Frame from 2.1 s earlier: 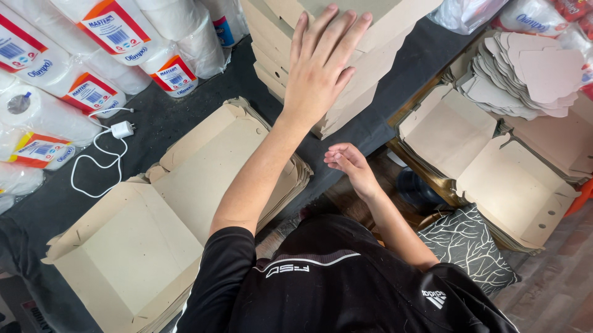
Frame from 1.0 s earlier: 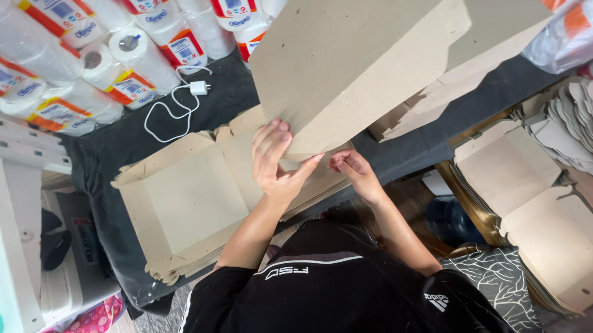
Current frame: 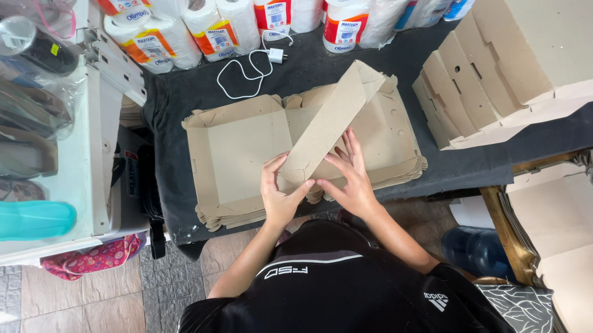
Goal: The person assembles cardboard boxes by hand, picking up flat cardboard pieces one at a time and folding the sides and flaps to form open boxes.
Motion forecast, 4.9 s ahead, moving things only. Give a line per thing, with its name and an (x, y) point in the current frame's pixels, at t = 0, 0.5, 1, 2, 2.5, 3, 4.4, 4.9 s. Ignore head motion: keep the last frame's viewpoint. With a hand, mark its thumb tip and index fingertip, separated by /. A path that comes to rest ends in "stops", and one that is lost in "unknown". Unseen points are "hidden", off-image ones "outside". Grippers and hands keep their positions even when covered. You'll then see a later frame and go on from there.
brown cardboard pizza box: (332, 125) (308, 139) (303, 139) (287, 118) (302, 125) (309, 124) (303, 126) (303, 122)
left hand: (313, 180)/(285, 157) (292, 204)/(263, 178) (291, 206)/(264, 185) (259, 176)/(257, 176) (328, 185)/(330, 172) (349, 171)/(349, 168) (363, 176)/(361, 169) (358, 172)/(356, 158)
right hand: (318, 179)/(323, 156) (285, 199)/(292, 180) (289, 201)/(293, 186) (353, 152)/(339, 145) (361, 159)/(351, 147) (366, 166)/(360, 148) (352, 180)/(354, 153) (339, 193)/(350, 149)

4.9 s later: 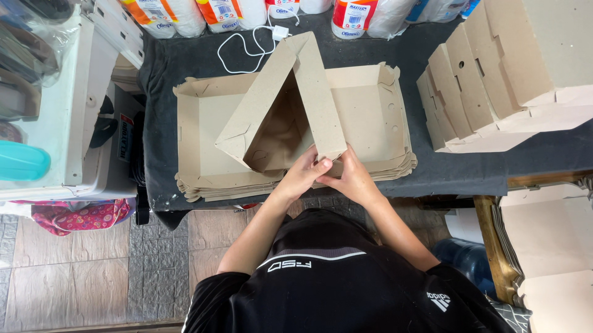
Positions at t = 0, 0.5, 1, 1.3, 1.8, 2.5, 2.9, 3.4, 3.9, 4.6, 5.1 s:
brown cardboard pizza box: (289, 102) (294, 102) (287, 102) (281, 98) (274, 101) (280, 115) (286, 113) (290, 107) (296, 117) (301, 118) (301, 116)
left hand: (335, 158)/(338, 145) (334, 165)/(336, 149) (316, 172)/(312, 163) (319, 171)/(319, 164) (321, 172)/(322, 171) (337, 187)/(339, 164) (338, 183)/(334, 152) (313, 163)/(320, 153) (307, 164)/(315, 165) (316, 165)/(325, 161) (317, 163)/(323, 160)
right hand: (319, 181)/(336, 136) (319, 177)/(331, 153) (324, 162)/(326, 149) (323, 169)/(329, 144) (329, 168)/(339, 138) (338, 188)/(346, 144) (343, 176)/(354, 136) (342, 160)/(351, 132) (325, 168)/(340, 141) (322, 176)/(339, 152) (323, 175)/(340, 150)

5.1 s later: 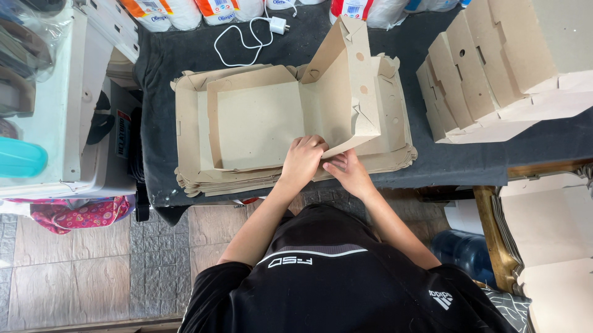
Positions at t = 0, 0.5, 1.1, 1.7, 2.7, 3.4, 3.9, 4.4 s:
brown cardboard pizza box: (302, 109) (303, 109) (306, 115) (314, 115) (315, 117) (312, 116) stops
left hand: (319, 156)/(324, 153) (317, 156)/(322, 155) (306, 104)/(305, 87) (324, 80)/(321, 80) (330, 78)/(323, 78) (326, 78)/(320, 84) (322, 80)/(315, 80) (318, 72)/(312, 73)
right hand: (325, 168)/(342, 142) (324, 168)/(341, 144) (327, 168)/(349, 142) (332, 165)/(352, 146) (342, 173)/(355, 156) (343, 176)/(346, 161) (343, 177)/(345, 165) (345, 170)/(350, 180)

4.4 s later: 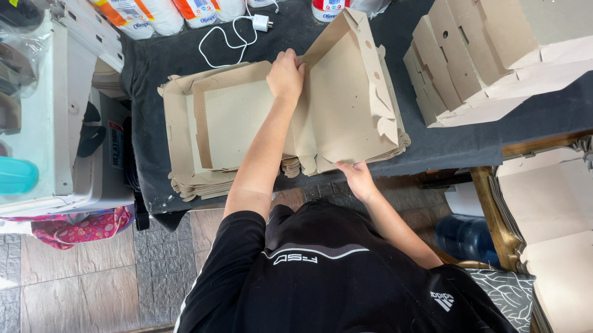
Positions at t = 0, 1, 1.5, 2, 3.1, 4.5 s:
brown cardboard pizza box: (296, 109) (282, 113) (282, 113) (283, 114) (265, 122) (251, 120)
left hand: (302, 65)/(296, 67) (344, 99)/(341, 73) (345, 108)/(340, 79) (342, 115)/(342, 92) (210, 173)/(210, 165) (202, 173)/(201, 174)
right hand: (336, 162)/(342, 171) (354, 142)/(356, 132) (358, 145)/(366, 129) (359, 146)/(364, 133) (267, 155)/(261, 149) (227, 173)/(224, 168)

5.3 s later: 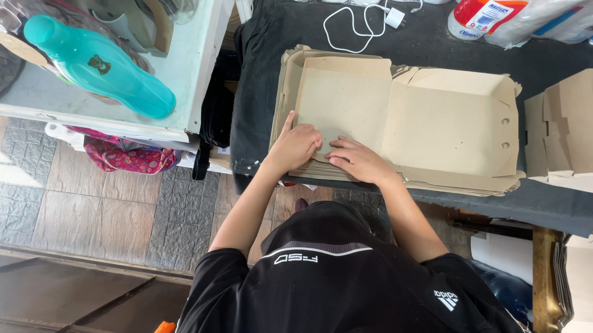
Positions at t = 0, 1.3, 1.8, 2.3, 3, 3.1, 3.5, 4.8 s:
left hand: (316, 142)/(313, 148) (315, 69)/(315, 57) (321, 85)/(314, 60) (329, 129)/(323, 115) (318, 156)/(317, 130) (317, 156)/(316, 130) (325, 148)/(322, 131) (589, 165)/outside
right hand: (329, 160)/(328, 158) (332, 167)/(327, 160) (328, 171)/(325, 157) (348, 160)/(347, 145) (359, 163)/(358, 145) (360, 162)/(359, 144) (368, 163)/(368, 145) (539, 186)/(542, 174)

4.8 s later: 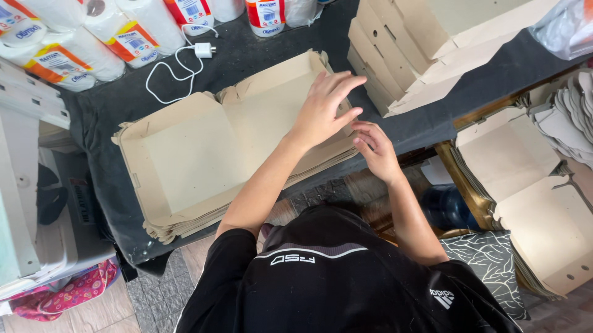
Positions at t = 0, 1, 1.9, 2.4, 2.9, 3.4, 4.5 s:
brown cardboard pizza box: (473, 20) (466, 8) (304, 58) (284, 82) (273, 82) (255, 89) (250, 93)
left hand: (360, 108)/(365, 77) (420, 36)/(446, 30) (309, 126)/(289, 115) (304, 142)/(275, 130) (274, 142)/(242, 128) (218, 151)/(199, 142) (293, 139)/(299, 146)
right hand: (354, 138)/(352, 126) (371, 132)/(366, 121) (333, 127)/(331, 98) (299, 151)/(296, 112) (314, 124)/(310, 102) (325, 114)/(312, 102) (307, 134)/(300, 116)

